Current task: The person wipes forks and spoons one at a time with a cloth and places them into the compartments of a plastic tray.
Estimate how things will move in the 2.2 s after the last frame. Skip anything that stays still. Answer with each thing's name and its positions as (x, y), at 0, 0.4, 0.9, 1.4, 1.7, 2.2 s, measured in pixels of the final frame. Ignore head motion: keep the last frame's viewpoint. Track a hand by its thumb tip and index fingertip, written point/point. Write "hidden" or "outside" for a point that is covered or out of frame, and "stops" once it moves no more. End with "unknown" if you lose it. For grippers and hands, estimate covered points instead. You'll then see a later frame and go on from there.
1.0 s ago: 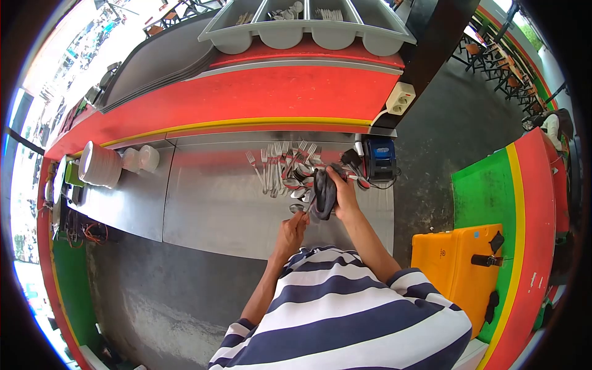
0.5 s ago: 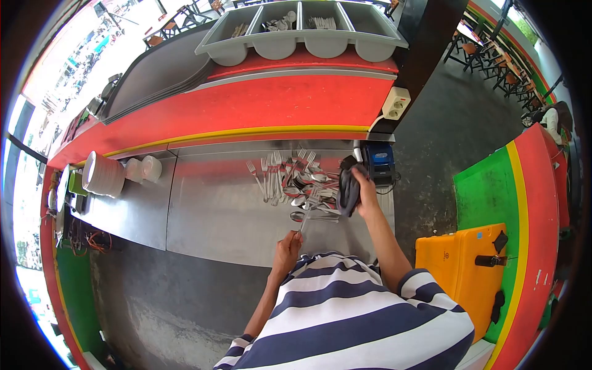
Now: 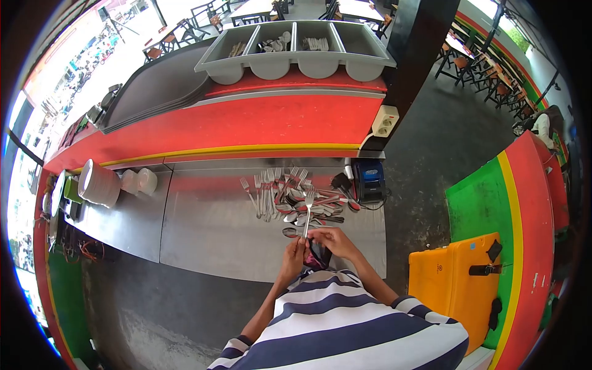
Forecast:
metal fork: (308, 214) (315, 193) (321, 112) (317, 36) (315, 27) (313, 33)
left hand: (303, 239)/(306, 248) (310, 218)/(316, 220) (317, 142)/(315, 143) (318, 43)/(310, 46) (316, 41)/(307, 42) (316, 48)/(307, 47)
right hand: (316, 236)/(311, 233) (315, 209)/(311, 209) (319, 131)/(319, 131) (315, 34)/(318, 35) (315, 35)/(319, 38) (314, 43)/(319, 43)

